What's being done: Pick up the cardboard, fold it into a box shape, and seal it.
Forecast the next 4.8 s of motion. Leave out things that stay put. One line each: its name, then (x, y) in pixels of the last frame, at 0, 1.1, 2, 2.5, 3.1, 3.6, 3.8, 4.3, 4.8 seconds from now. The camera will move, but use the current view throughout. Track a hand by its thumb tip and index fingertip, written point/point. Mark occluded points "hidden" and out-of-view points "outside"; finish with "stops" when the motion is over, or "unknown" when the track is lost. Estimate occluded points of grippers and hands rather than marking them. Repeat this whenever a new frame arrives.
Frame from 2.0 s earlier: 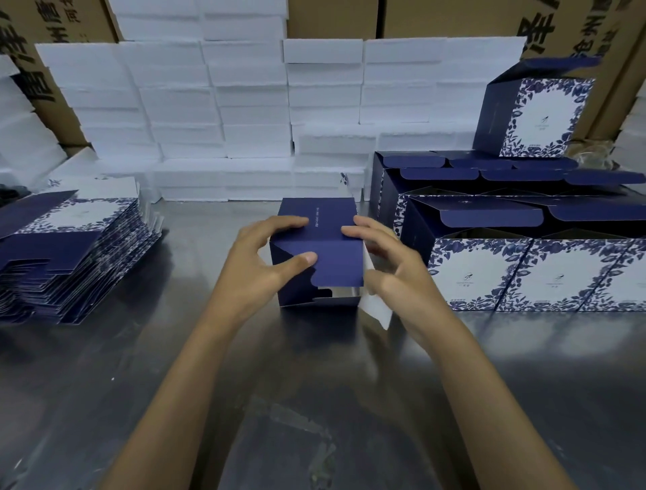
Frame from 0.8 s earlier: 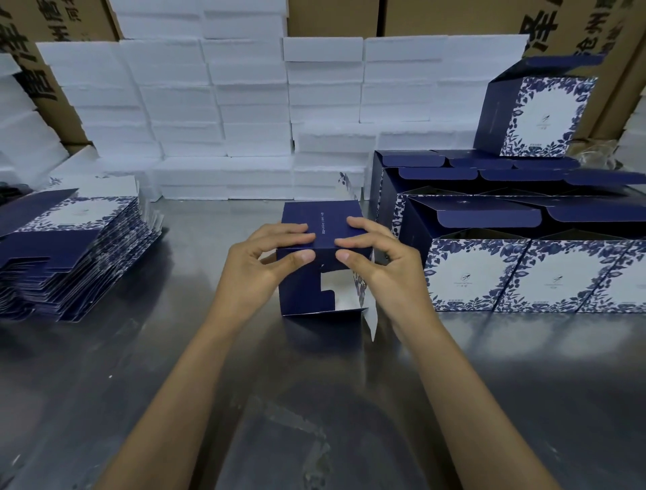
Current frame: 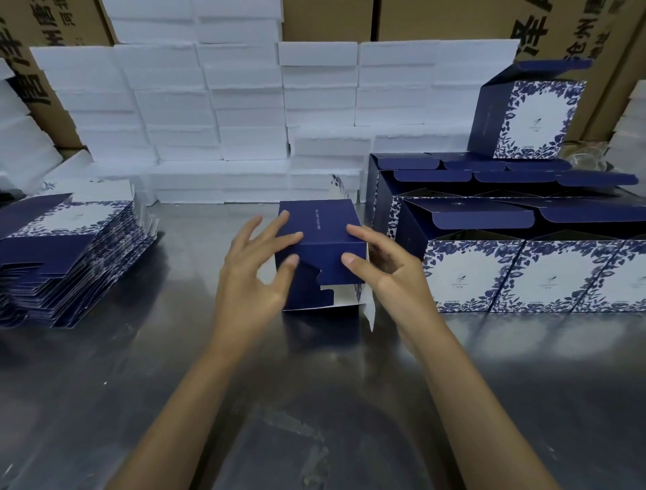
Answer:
navy floral cardboard box: (320, 254) (329, 255) (319, 231) (324, 274) (331, 275) (333, 276) (336, 277) (330, 276) (313, 282)
left hand: (298, 255)/(303, 235) (319, 294)/(290, 230) (274, 244)/(276, 227) (272, 233)/(284, 230) (290, 240)/(276, 258) (294, 224)/(279, 236) (293, 223)/(284, 237) (294, 207)/(292, 216) (284, 232)/(287, 214)
right hand: (345, 258)/(348, 227) (340, 269)/(356, 251) (361, 245)/(350, 246) (353, 237)/(353, 226) (348, 249)/(364, 215) (357, 252)/(358, 221) (361, 250)/(364, 221) (350, 244)/(355, 219) (355, 239)/(360, 258)

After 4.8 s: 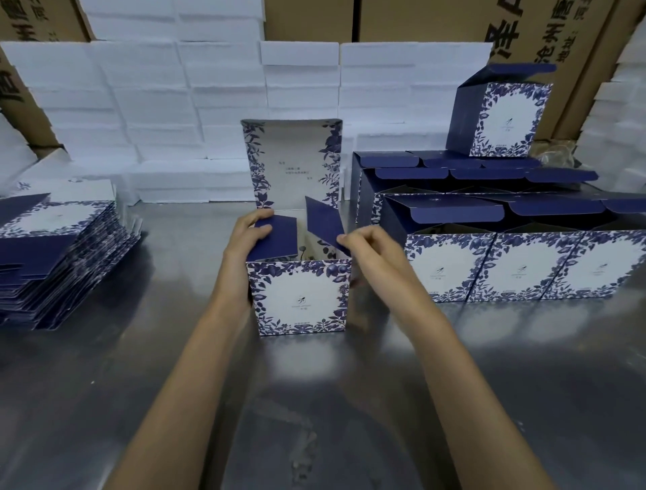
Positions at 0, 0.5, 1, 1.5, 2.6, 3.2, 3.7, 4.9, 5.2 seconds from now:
navy floral cardboard box: (300, 277) (302, 281) (304, 284) (304, 286) (316, 290) (319, 292) (319, 291) (319, 272) (319, 270)
left hand: (270, 229)/(273, 211) (269, 238)/(275, 223) (271, 242)/(280, 225) (272, 244)/(283, 226) (286, 216)/(292, 227) (287, 210)/(279, 239) (273, 208)/(267, 234) (301, 269)/(306, 247) (304, 266)/(308, 248)
right hand: (339, 234)/(345, 252) (331, 235)/(368, 247) (337, 220)/(363, 238) (348, 221)/(365, 236) (309, 217)/(321, 232) (320, 214)/(327, 231) (331, 207)/(331, 218) (335, 261)/(332, 244) (359, 257)/(350, 244)

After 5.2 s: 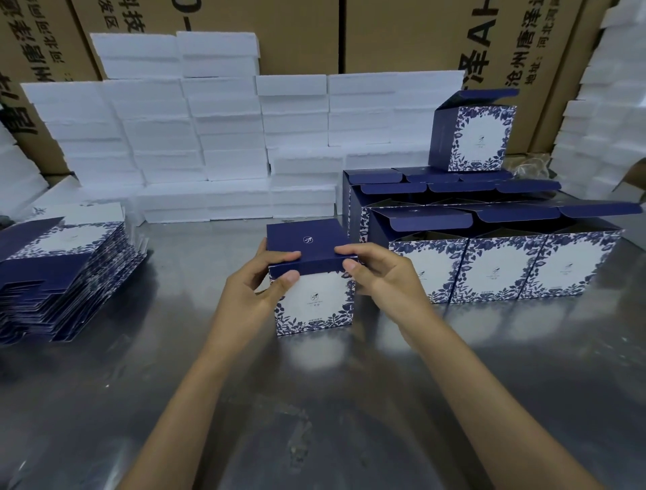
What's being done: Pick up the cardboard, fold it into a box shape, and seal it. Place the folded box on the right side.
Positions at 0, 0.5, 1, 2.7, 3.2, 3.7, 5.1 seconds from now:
navy floral cardboard box: (311, 277) (366, 101) (422, 149) (426, 140) stops
navy floral cardboard box: (48, 242) (48, 242) hidden (26, 243) (27, 237) (144, 166) (283, 257)
left hand: (297, 273)/(300, 256) (358, 100)/(363, 71) (413, 141)/(422, 114) unknown
right hand: (346, 264)/(337, 252) (409, 82)/(403, 57) (446, 132)/(446, 110) (66, 254)/(93, 276) (84, 248)/(96, 249) (222, 191)/(213, 189) (326, 276)/(319, 270)

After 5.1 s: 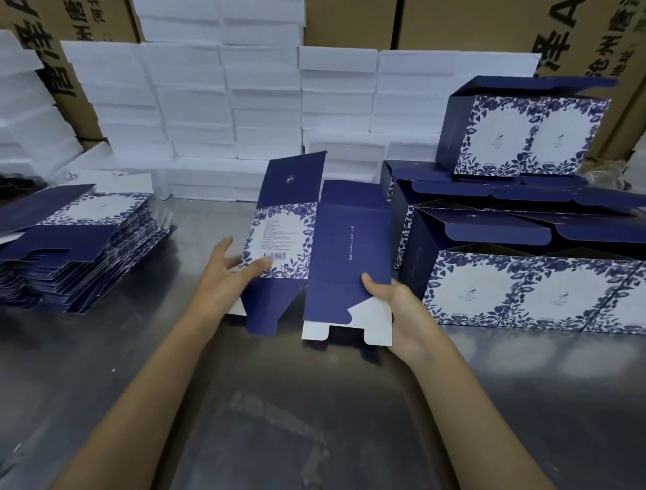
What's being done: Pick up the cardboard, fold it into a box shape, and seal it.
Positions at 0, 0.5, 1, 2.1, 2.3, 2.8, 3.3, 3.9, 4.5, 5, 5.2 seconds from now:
navy floral cardboard box: (313, 253) (306, 262) (304, 297) (324, 264) (328, 263) (328, 262) (322, 264) (319, 264) (329, 266) (335, 267) (335, 270)
left hand: (269, 258)/(239, 236) (255, 252)/(259, 252) (249, 247)/(262, 263) (306, 255)/(301, 232) (316, 260)/(309, 235) (316, 275)/(312, 237) (308, 271)/(312, 240) (305, 271)/(308, 238) (316, 272)/(319, 238) (331, 267)/(327, 237) (331, 264)/(331, 248)
right hand: (358, 278)/(351, 269) (363, 278)/(352, 260) (367, 268)/(355, 261) (345, 272)/(357, 240) (344, 264)/(356, 253) (345, 273)/(362, 262) (344, 304)/(371, 316) (344, 289)/(373, 307) (363, 268)/(381, 277) (340, 265)/(352, 240) (337, 267)/(338, 249)

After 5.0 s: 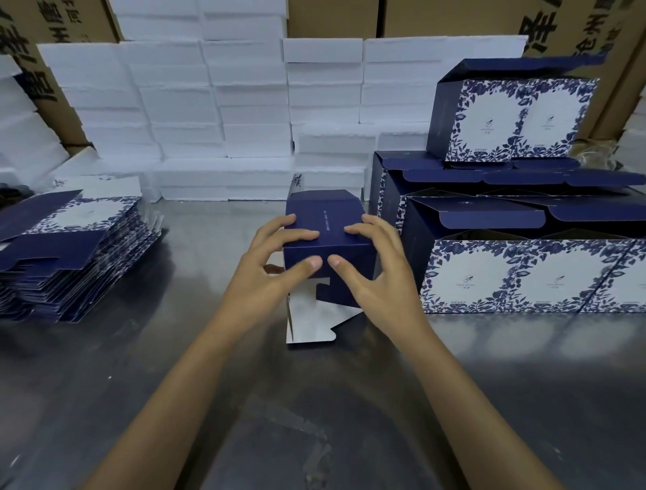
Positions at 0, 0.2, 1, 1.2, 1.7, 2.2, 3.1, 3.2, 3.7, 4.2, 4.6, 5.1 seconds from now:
navy floral cardboard box: (328, 261) (329, 264) (329, 262) (327, 262) (306, 238) (324, 249) (319, 259) (321, 262) (323, 260) stops
left hand: (324, 262)/(318, 231) (324, 258)/(323, 243) (313, 254)/(315, 237) (308, 254)/(310, 237) (266, 254)/(263, 220) (338, 308)/(345, 316) (314, 260)/(311, 241) (320, 262)/(318, 243) (322, 258)/(319, 242) (316, 254)/(319, 239) (308, 253)/(315, 234) (301, 252)/(306, 237)
right hand: (334, 258)/(344, 233) (330, 261)/(330, 243) (347, 256)/(342, 237) (346, 256)/(343, 235) (341, 263)/(344, 230) (343, 256)/(340, 229) (333, 288)/(328, 240) (327, 271)/(324, 244) (332, 263)/(328, 246) (338, 258)/(334, 246) (346, 253)/(342, 234) (334, 297)/(348, 242)

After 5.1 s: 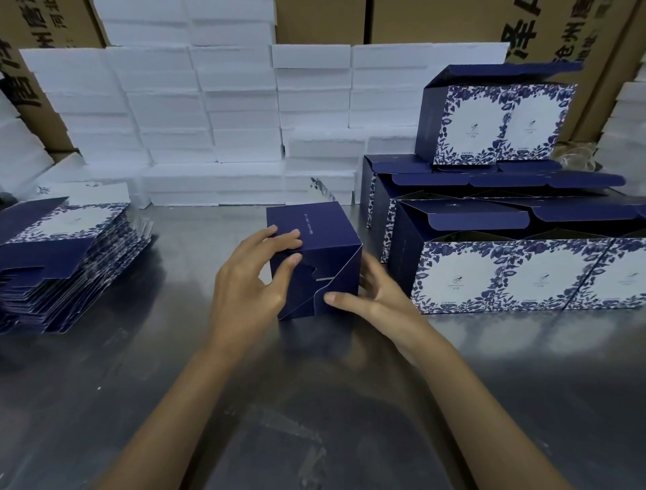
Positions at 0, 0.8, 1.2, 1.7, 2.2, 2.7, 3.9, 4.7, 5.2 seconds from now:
navy floral cardboard box: (314, 260) (318, 261) (316, 260) (319, 259) (331, 278) (336, 282) (335, 283) (323, 289) (320, 293)
left hand: (293, 256)/(297, 241) (295, 258)/(302, 243) (249, 230)/(239, 220) (287, 249)/(233, 190) (289, 236)/(304, 229) (299, 234)/(280, 258) (291, 209)/(278, 233) (287, 226)/(281, 216) (285, 231)/(278, 221)
right hand: (326, 301)/(340, 246) (326, 270)/(339, 257) (367, 233)/(351, 238) (367, 263)/(366, 230) (348, 246)/(368, 213) (357, 256)/(367, 219) (351, 250)/(359, 221) (361, 263)/(394, 265) (351, 228)/(385, 245)

